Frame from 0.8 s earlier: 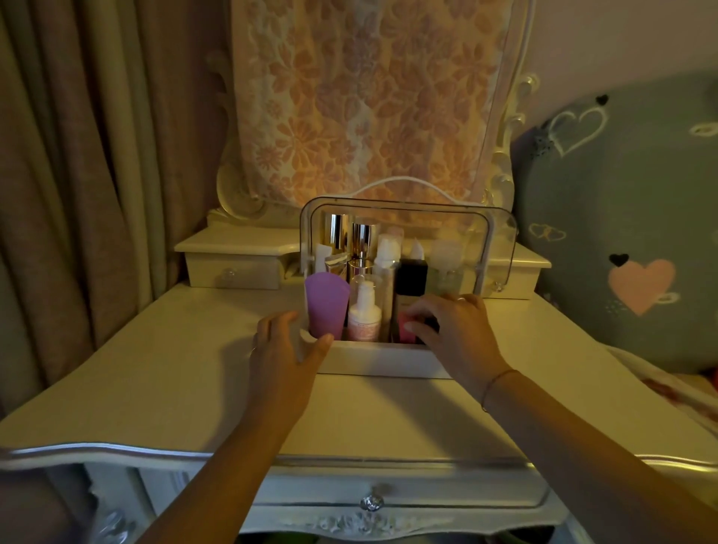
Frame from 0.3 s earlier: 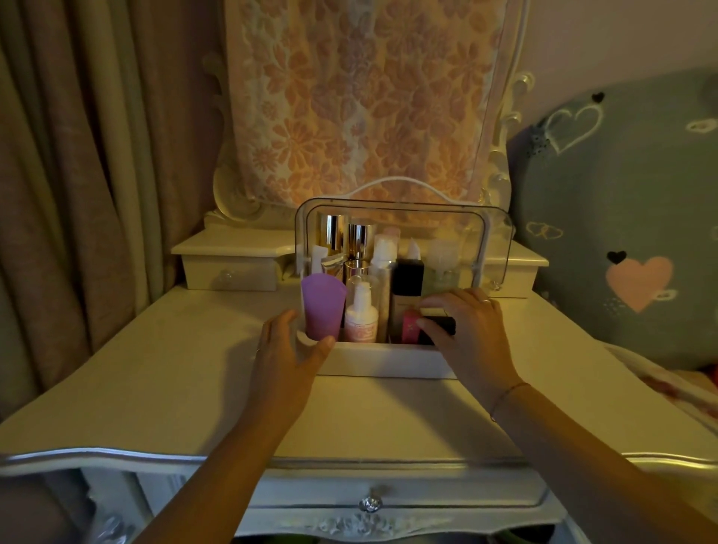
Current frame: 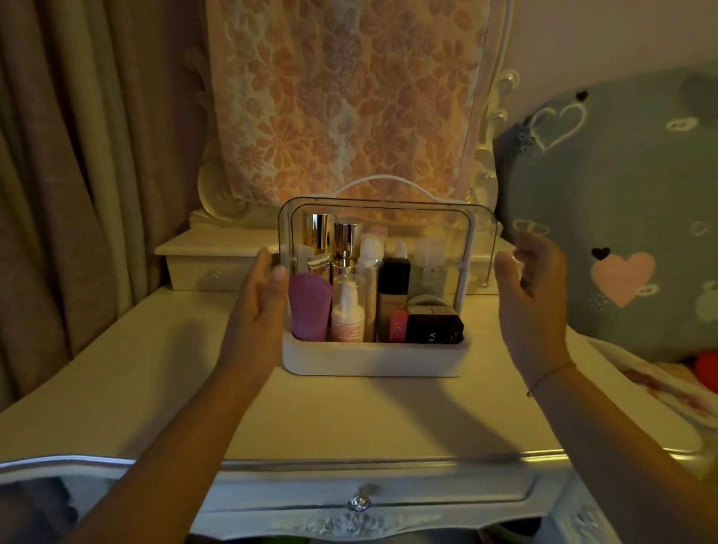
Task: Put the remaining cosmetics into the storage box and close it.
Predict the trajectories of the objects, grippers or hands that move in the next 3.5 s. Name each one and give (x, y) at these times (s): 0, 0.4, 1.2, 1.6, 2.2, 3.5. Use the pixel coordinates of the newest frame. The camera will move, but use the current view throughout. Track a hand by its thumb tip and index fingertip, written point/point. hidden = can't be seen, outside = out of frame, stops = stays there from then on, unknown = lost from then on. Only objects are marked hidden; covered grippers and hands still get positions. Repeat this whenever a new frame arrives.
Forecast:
white cosmetics storage box with clear lid: (377, 288) (380, 287) (378, 287) (375, 287) (285, 280) (202, 272)
left hand: (277, 270)/(266, 243) (275, 278)/(289, 263) (310, 331)/(304, 304) (304, 331)/(298, 303) (209, 328)/(212, 303) (119, 318)/(124, 295)
right hand: (499, 253)/(509, 234) (501, 271)/(486, 251) (448, 334)/(454, 310) (442, 333)/(446, 308) (348, 326)/(355, 300) (259, 317)/(263, 289)

